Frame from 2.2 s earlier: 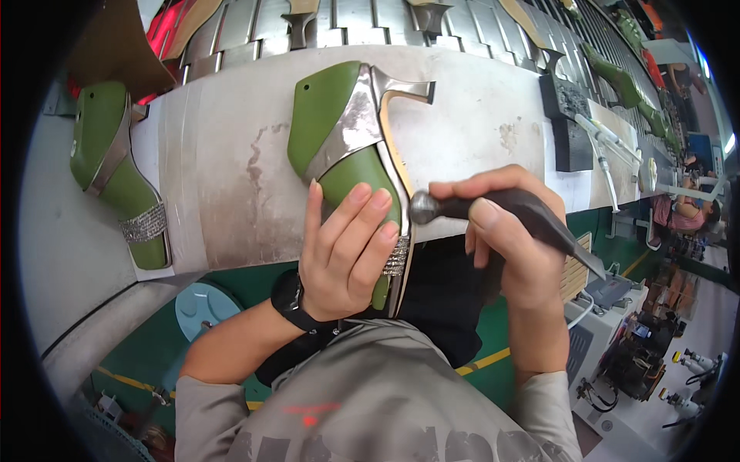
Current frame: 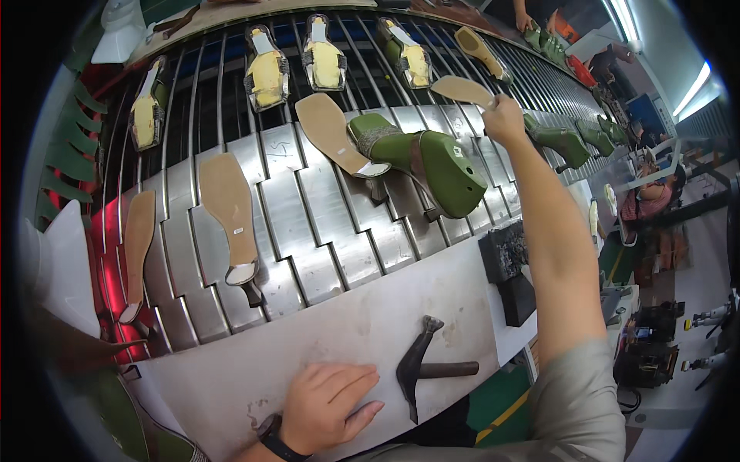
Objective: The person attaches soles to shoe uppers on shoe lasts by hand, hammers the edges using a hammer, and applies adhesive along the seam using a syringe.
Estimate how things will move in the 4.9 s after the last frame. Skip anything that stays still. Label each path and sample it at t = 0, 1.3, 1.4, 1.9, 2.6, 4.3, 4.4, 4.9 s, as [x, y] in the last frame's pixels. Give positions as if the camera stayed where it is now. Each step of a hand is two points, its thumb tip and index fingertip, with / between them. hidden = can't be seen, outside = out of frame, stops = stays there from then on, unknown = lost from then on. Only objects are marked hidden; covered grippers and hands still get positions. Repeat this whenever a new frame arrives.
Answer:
green last with glued sandal upper: [406, 53] hidden hidden [273, 343] [247, 414] [286, 322] [295, 335] [312, 362]
tan sole with heel: [472, 94] [467, 49] [520, 59] [365, 422] [346, 351] [403, 419] [409, 434] outside
left hand: [376, 400]/[375, 376] [360, 396]/[358, 375] [358, 394]/[345, 376] [295, 434]/outside outside outside/[224, 447] outside outside
right hand: [487, 103]/[490, 101] [475, 74]/[487, 30] [532, 131]/[542, 54] [363, 449]/[343, 406] [327, 365]/[323, 356] [409, 434]/[393, 426] [404, 448]/[390, 443] outside

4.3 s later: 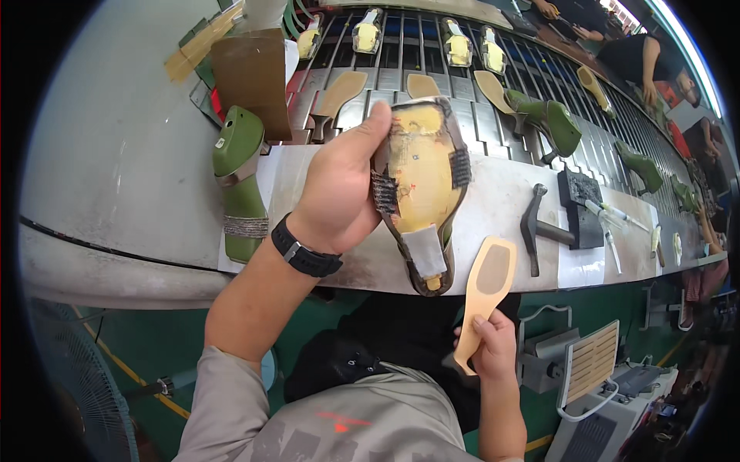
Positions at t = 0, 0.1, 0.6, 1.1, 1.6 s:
green last with glued sandal upper: [420, 194] [426, 201] [441, 208] [428, 229] [434, 234]
tan sole with heel: [483, 298] [493, 291] [463, 286] [443, 288] [444, 296]
left hand: [373, 100]/[434, 109] [391, 114]/[436, 117] [449, 193]/[469, 145] [459, 311]/[478, 199] [461, 289]/[484, 204]
right hand: [482, 317]/[469, 307] [483, 307]/[470, 302] [452, 303]/[429, 290] [440, 306]/[425, 315] [433, 317]/[420, 324]

